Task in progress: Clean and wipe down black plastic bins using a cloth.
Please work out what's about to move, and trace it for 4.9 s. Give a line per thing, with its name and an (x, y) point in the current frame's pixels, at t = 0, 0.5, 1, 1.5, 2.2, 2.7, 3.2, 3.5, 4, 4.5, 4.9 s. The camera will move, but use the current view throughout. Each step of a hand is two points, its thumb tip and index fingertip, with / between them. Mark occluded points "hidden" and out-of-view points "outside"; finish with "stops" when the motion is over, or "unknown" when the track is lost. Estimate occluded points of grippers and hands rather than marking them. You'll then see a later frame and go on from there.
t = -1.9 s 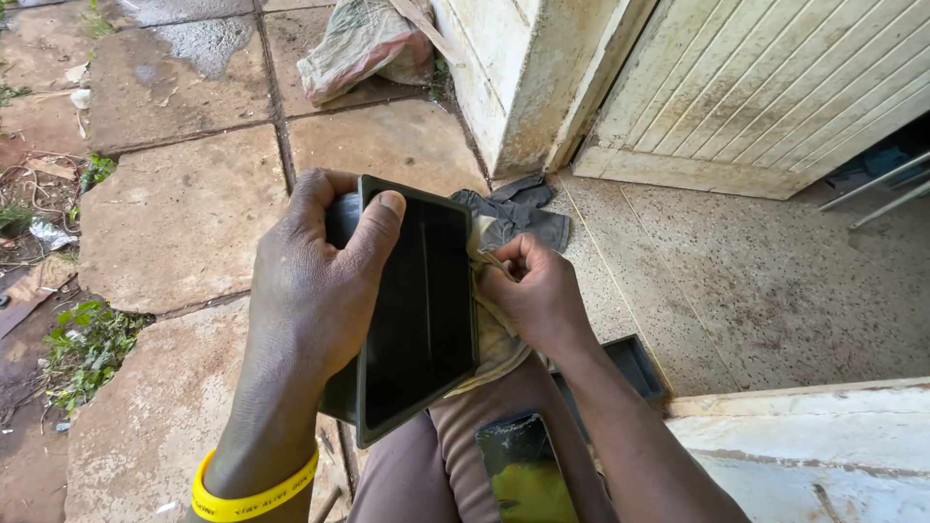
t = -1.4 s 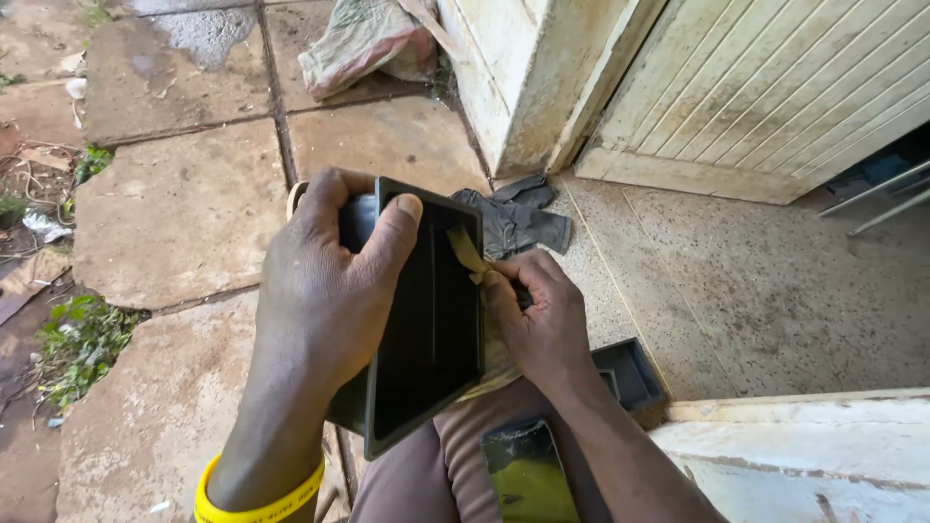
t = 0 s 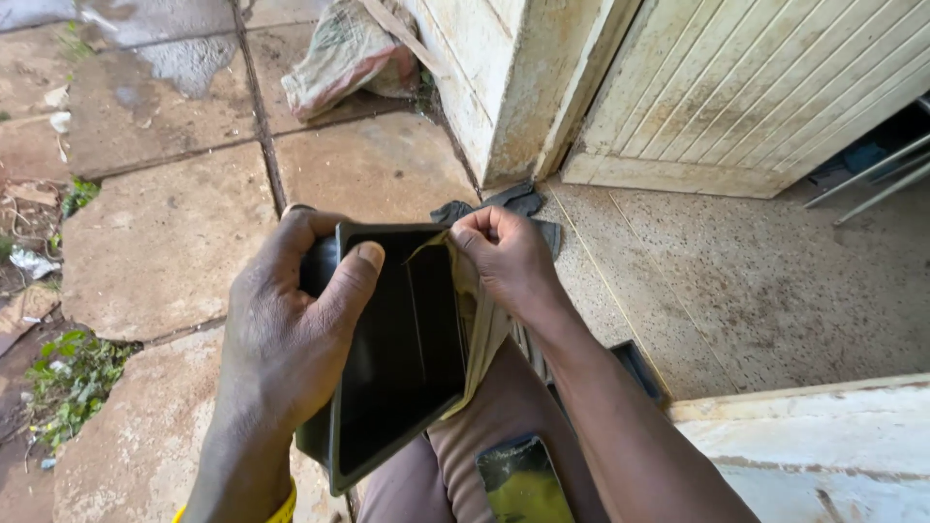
square black plastic bin: (389, 352) (389, 347) (391, 351) (389, 333) (368, 309) (378, 328) (375, 322) (364, 328) (373, 331) (396, 348) (385, 339)
beige cleaning cloth: (481, 323) (487, 354) (493, 370) (502, 351) (482, 348) (488, 366) (474, 317) (472, 300) (477, 311) (522, 341) (521, 351)
left hand: (372, 253)/(357, 249) (358, 252)/(344, 250) (357, 245)/(341, 248) (347, 230)/(334, 241) (286, 205)/(296, 224) (324, 235)/(316, 234) (312, 237)/(306, 235) (299, 247)/(295, 245) (308, 250)/(305, 250) (331, 279)/(324, 271) (315, 262)/(309, 256)
right hand: (456, 236)/(460, 244) (457, 265)/(461, 275) (459, 295)/(473, 305) (532, 312)/(520, 313) (462, 287)/(468, 290) (462, 302)/(471, 304) (470, 318)/(480, 320) (481, 335)/(492, 340) (469, 383)/(473, 372) (433, 449)/(437, 437) (541, 342)/(534, 346)

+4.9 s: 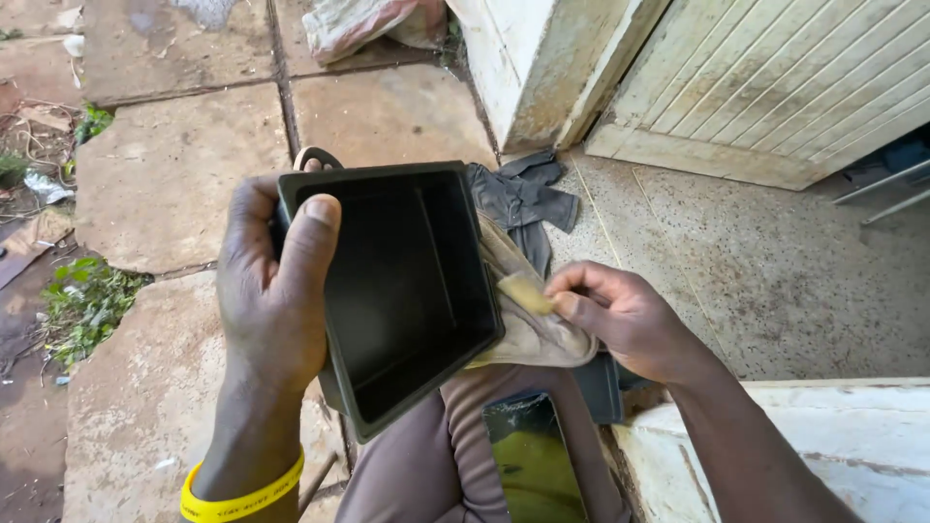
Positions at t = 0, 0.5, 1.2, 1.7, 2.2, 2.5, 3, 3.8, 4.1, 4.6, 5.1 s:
square black plastic bin: (395, 291) (397, 288) (399, 283) (401, 282) (402, 281) (397, 282) (396, 304) (381, 313) (405, 301) (411, 309) (392, 277)
beige cleaning cloth: (532, 317) (502, 289) (510, 309) (490, 282) (478, 252) (485, 260) (488, 281) (492, 285) (512, 299) (531, 308) (534, 312)
left hand: (326, 201)/(319, 195) (335, 196)/(325, 191) (349, 185)/(332, 183) (373, 167)/(346, 167) (367, 175)/(341, 175) (370, 182)/(345, 179) (364, 187)/(349, 187) (332, 212)/(319, 205) (370, 223)/(344, 202) (371, 259)/(339, 211) (315, 233)/(284, 205)
right hand: (554, 309)/(546, 313) (499, 329)/(505, 325) (529, 301)/(517, 297) (499, 315)/(501, 303) (488, 269)/(490, 268) (493, 298)/(494, 291) (499, 327)/(496, 320) (483, 360)/(488, 353) (445, 416)/(444, 403) (566, 297)/(553, 291) (549, 290)/(538, 278)

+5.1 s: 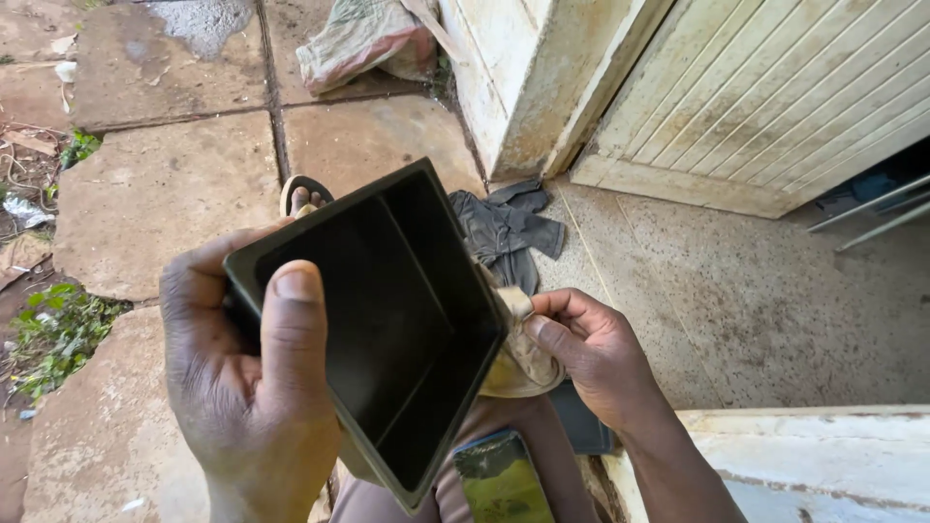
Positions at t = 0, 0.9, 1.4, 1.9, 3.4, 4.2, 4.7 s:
square black plastic bin: (381, 320) (393, 320) (404, 333) (430, 336) (441, 319) (456, 308) (454, 307)
beige cleaning cloth: (520, 349) (491, 354) (499, 356) (376, 378) stops
smartphone with cracked screen: (503, 479) (503, 479) (503, 479) (503, 479) (503, 479) outside outside
left hand: (304, 277)/(272, 248) (338, 243)/(311, 227) (353, 268)/(332, 237) (366, 359)/(351, 323) (439, 510)/(473, 457) outside/(484, 453) outside/(415, 449)
right hand: (533, 323)/(523, 311) (484, 337)/(482, 334) (496, 339)/(495, 338) (448, 467)/(458, 438) (489, 448)/(478, 401) (472, 441)/(461, 398) (455, 473)/(444, 424)

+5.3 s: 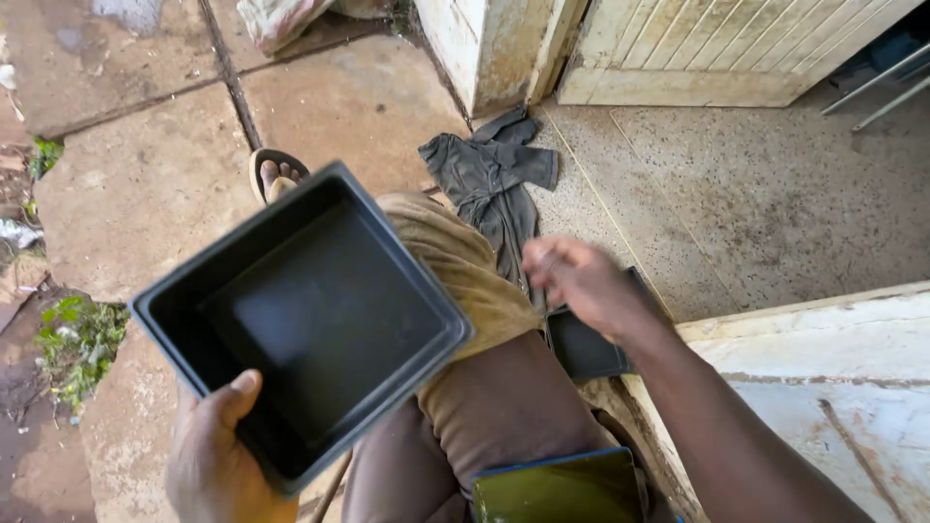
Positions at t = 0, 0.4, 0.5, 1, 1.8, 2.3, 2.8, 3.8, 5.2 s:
square black plastic bin: (302, 325) (320, 344) (320, 342) (331, 349) (352, 335) (358, 320) (322, 323) (350, 321) (418, 446)
beige cleaning cloth: (458, 269) (502, 264) (511, 254) (437, 248) (453, 254) (559, 264) (546, 280) (446, 341) (368, 285)
left hand: (249, 384)/(240, 313) (278, 404)/(225, 325) (285, 406)/(224, 329) (321, 434)/(183, 346) (342, 411)/(223, 276) (315, 418)/(177, 311) (311, 432)/(133, 340) (346, 403)/(199, 362) (364, 382)/(347, 345)
right hand: (536, 258)/(525, 276) (585, 223)/(558, 244) (612, 210)/(560, 218) (414, 332)/(400, 276) (452, 341)/(458, 340) (634, 252)/(582, 212) (611, 321)/(585, 283) (457, 438)/(419, 409) (366, 430)/(348, 274)

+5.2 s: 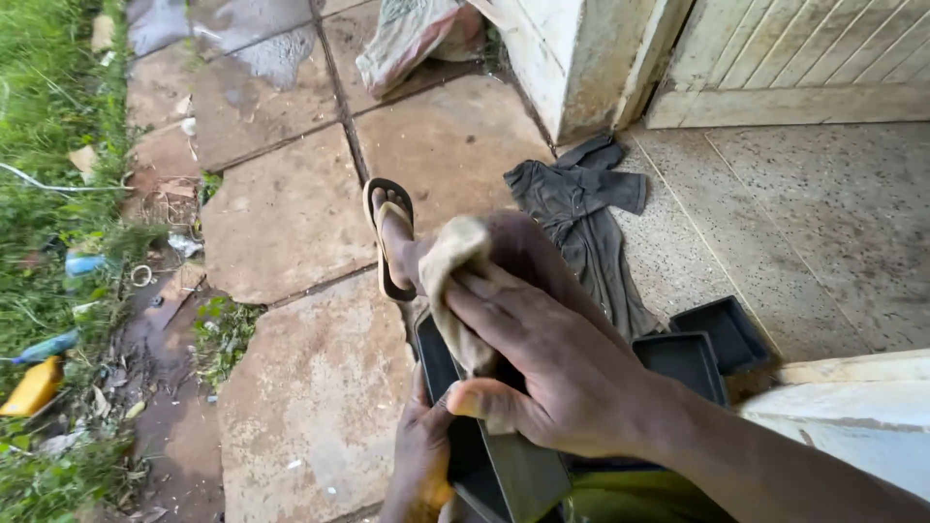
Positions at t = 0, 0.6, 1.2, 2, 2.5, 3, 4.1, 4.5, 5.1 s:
square black plastic bin: (494, 447) (394, 426) (412, 337) (524, 258) (751, 213) (696, 218) (684, 227) (679, 233) (687, 245)
beige cleaning cloth: (459, 291) (575, 251) (532, 299) (532, 299) (532, 299) (524, 316) (497, 317) (510, 359) (517, 346)
left hand: (448, 381)/(434, 347) (421, 384)/(434, 355) (386, 358)/(375, 324) (446, 371)/(431, 295) (477, 360)/(472, 336) (459, 342)/(452, 320) (520, 402)/(523, 383) (462, 338)/(468, 324) (494, 251)/(485, 257)
right hand: (461, 404)/(447, 276) (711, 181)/(632, 200) (636, 324)/(619, 311) (707, 280)/(663, 260) (922, 297)/(858, 269) (800, 283)/(752, 272) (784, 289)/(740, 270) (783, 293)/(739, 273) (801, 303)/(753, 288)

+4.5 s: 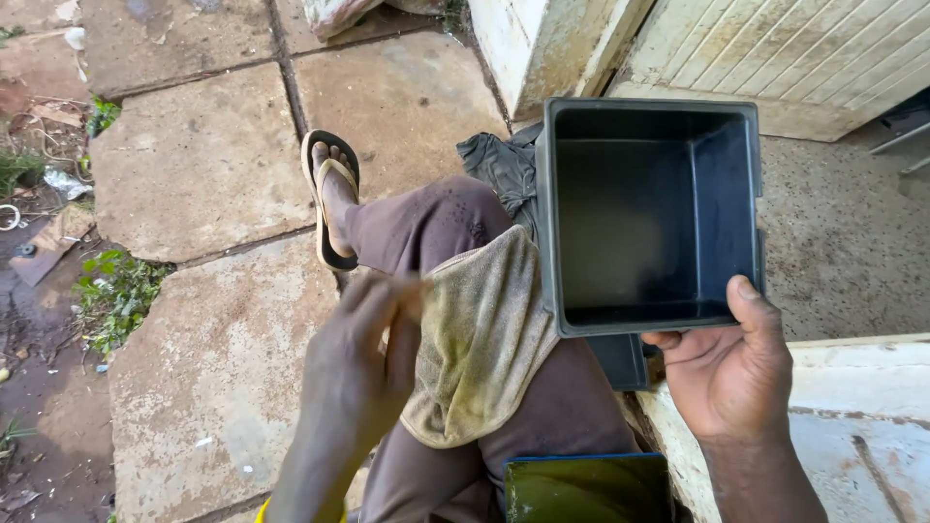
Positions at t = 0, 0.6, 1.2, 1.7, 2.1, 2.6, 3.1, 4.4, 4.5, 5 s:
square black plastic bin: (650, 215) (655, 228) (665, 218) (675, 215) (438, 238) (311, 314) (336, 308) (425, 311) (428, 309) (430, 299)
beige cleaning cloth: (472, 337) (480, 323) (469, 255) (486, 279) (486, 279) (494, 296) (516, 278) (602, 291) (604, 291) (578, 285)
left hand: (422, 312)/(428, 297) (463, 218)/(451, 225) (552, 353)/(543, 314) (556, 397)/(550, 386) (358, 303)/(383, 272) (273, 351)/(306, 315) (299, 358)/(307, 314) (283, 364)/(360, 322) (278, 363)/(362, 320) (287, 357)/(369, 313)
right hand: (742, 282)/(701, 260) (756, 292)/(712, 276) (763, 283)/(716, 256) (771, 284)/(724, 261) (615, 304)/(587, 239) (533, 245)/(517, 235) (600, 209)/(600, 208) (693, 336)/(669, 316) (691, 346)/(668, 313) (650, 335)/(631, 319)

